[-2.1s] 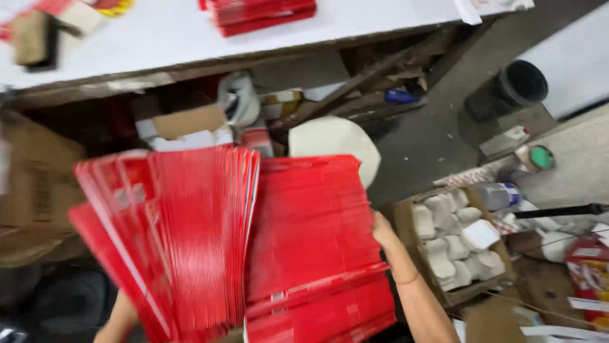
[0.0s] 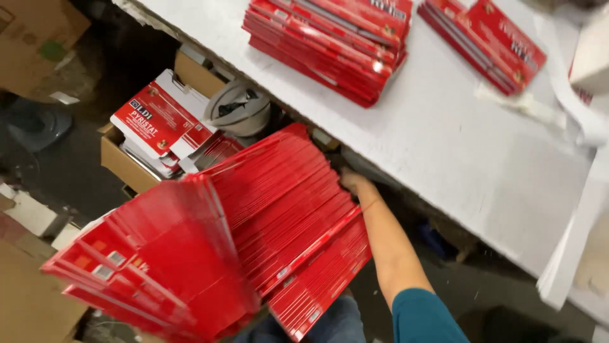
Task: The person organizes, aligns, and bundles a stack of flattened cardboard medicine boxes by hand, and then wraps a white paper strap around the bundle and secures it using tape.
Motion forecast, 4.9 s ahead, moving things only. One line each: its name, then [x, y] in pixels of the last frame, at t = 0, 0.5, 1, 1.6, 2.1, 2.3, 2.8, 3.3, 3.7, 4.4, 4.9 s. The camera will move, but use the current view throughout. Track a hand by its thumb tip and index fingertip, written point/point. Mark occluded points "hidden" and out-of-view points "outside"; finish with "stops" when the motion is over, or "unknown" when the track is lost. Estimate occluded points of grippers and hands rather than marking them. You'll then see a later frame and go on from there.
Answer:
cardboard box piled with red flattened cartons: [228, 238] [361, 222] stops
handful of flattened red medicine boxes: hidden hidden hidden [192, 221] [191, 215] [179, 221] [168, 243] [267, 222] [495, 133] [577, 129] [527, 164]
right hand: [339, 183]/[333, 167] [388, 272]/[380, 256] [434, 192]/[428, 175] [425, 165]/[416, 160] [428, 167]/[419, 163] [427, 166]/[420, 161] [435, 164]/[430, 156] [517, 199]/[516, 189] [534, 162]/[539, 147] outside [551, 205]/[590, 156]

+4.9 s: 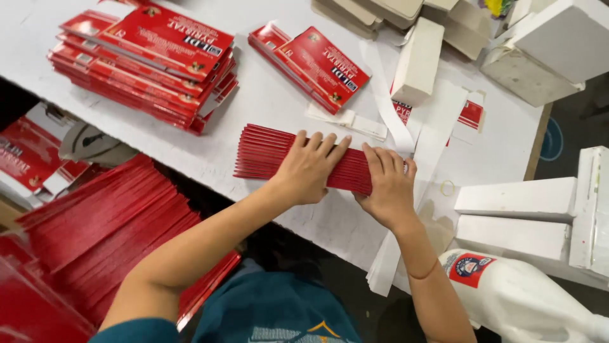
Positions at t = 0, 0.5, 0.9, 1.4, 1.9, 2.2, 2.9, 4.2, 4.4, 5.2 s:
handful of flattened red medicine boxes: [314, 160] [354, 142] [374, 157] [378, 174] [377, 175] [376, 173] [383, 171] [362, 161] [357, 157] [371, 174]
left hand: [324, 184]/[344, 137] [332, 163]/[334, 136] [348, 187]/[344, 166] [373, 169]/[357, 155] [366, 166]/[376, 124] [373, 174]/[373, 138] [378, 179]/[385, 137] [359, 202]/[330, 154] [348, 188]/[320, 152] [160, 41]/[159, 34]
right hand: [353, 192]/[364, 146] [464, 149]/[410, 137] [387, 163]/[374, 143] [391, 155]/[376, 146] [390, 157]/[376, 146] [392, 157]/[374, 146] [392, 155]/[375, 145] [370, 169]/[362, 145] [369, 168]/[361, 146] [399, 180]/[394, 173]

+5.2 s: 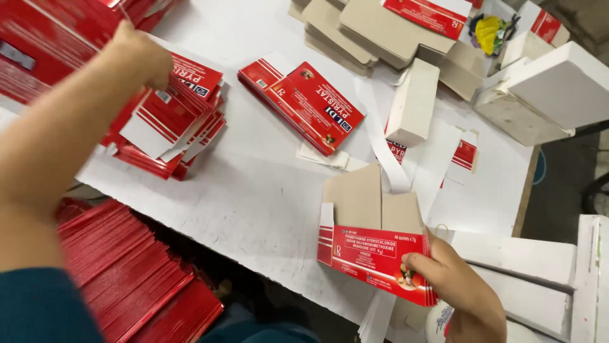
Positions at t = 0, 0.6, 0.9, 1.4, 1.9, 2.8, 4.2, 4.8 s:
handful of flattened red medicine boxes: [376, 243] [377, 235] [383, 229] [383, 232] [396, 241] [379, 250] [337, 231] [249, 250]
thin stack of flattened red medicine boxes: [303, 105] [303, 105] [315, 98] [331, 99] [361, 257] [349, 270] hidden hidden
left hand: [158, 85]/[157, 77] [254, 55]/[244, 33] [274, 92]/[248, 64] [317, 102]/[307, 75] [385, 257]/[371, 216] [364, 259]/[377, 233] [306, 263]/[297, 234] [226, 249]/[205, 245]
right hand: [406, 253]/[398, 239] [405, 249]/[406, 244] [414, 248]/[410, 246] [415, 248]/[408, 223] [395, 232]/[375, 208] [393, 237]/[373, 217] [370, 225]/[386, 192] [288, 225]/[296, 200]

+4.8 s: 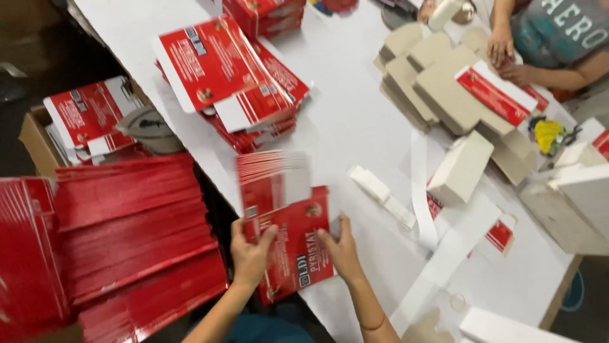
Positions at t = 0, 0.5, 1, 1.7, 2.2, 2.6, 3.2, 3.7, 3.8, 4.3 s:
thick stack of flattened red medicine boxes: [233, 86] [233, 86] [229, 91] [247, 188] [313, 194] [323, 239] [346, 255] [333, 270] [334, 269] [349, 260]
handful of flattened red medicine boxes: [285, 233] [222, 56] [229, 70] hidden hidden hidden hidden hidden hidden hidden
left hand: [272, 222]/[256, 213] [193, 46]/[171, 43] [201, 63]/[168, 74] [217, 186]/[215, 181] [311, 188]/[302, 146] [352, 263]/[406, 221] [352, 160]/[353, 173] [318, 162]/[320, 180] [345, 173]/[347, 159] [370, 279]/[397, 245]
right hand: [324, 227]/[337, 210] [276, 60]/[286, 41] [258, 53]/[264, 57] [280, 176]/[289, 157] [315, 236]/[327, 223] [327, 307]/[320, 307] [452, 318]/[411, 295] [421, 305]/[427, 285] [417, 303]/[423, 283] [394, 287]/[434, 266]

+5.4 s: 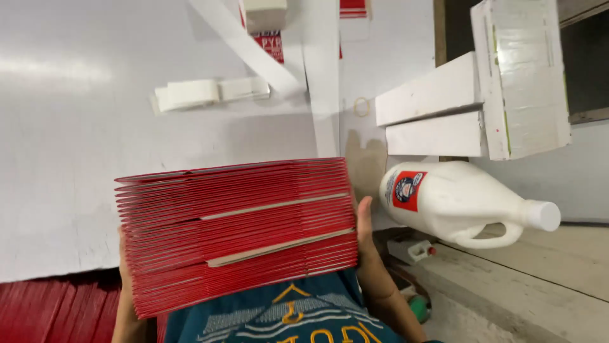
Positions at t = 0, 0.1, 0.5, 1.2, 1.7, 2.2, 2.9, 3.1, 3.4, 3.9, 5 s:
thick stack of flattened red medicine boxes: [238, 233] [243, 227] [261, 221] [258, 207] [254, 218] [256, 221] [271, 238] [265, 219] [266, 211] [277, 223] [253, 222]
left hand: [146, 228]/[165, 205] [147, 230]/[167, 204] [143, 232]/[175, 204] [312, 207]/[299, 112] [323, 228]/[315, 148] [322, 220]/[315, 153] [278, 166]/[277, 136] [154, 131]/[199, 131] [150, 181]/[180, 159] [157, 218]/[172, 184] [168, 175]/[159, 150]
right hand: [375, 196]/[345, 175] [379, 196]/[348, 175] [355, 233]/[352, 183] [353, 221]/[349, 179] [351, 223]/[353, 169] [350, 212]/[362, 159] [355, 194]/[345, 174] [343, 192]/[341, 166] [383, 186]/[360, 146] [397, 203]/[369, 193] [204, 177]/[223, 176]

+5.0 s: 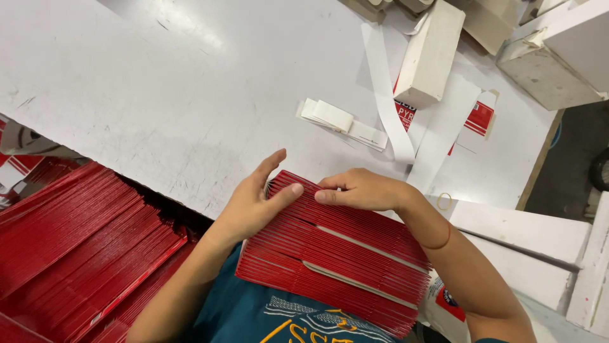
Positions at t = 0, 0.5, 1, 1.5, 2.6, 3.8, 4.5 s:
thick stack of flattened red medicine boxes: [333, 255] [332, 248] [335, 243] [340, 244] [347, 180] [320, 260] [316, 248]
left hand: [290, 181]/[281, 152] [292, 187]/[275, 152] [294, 190]/[266, 149] [293, 210]/[294, 172] [320, 200]/[340, 146] [262, 188]/[281, 181] [275, 135]/[277, 120]
right hand: [317, 197]/[316, 199] [319, 178]/[312, 161] [319, 196]/[306, 166] [333, 165]/[316, 135] unknown

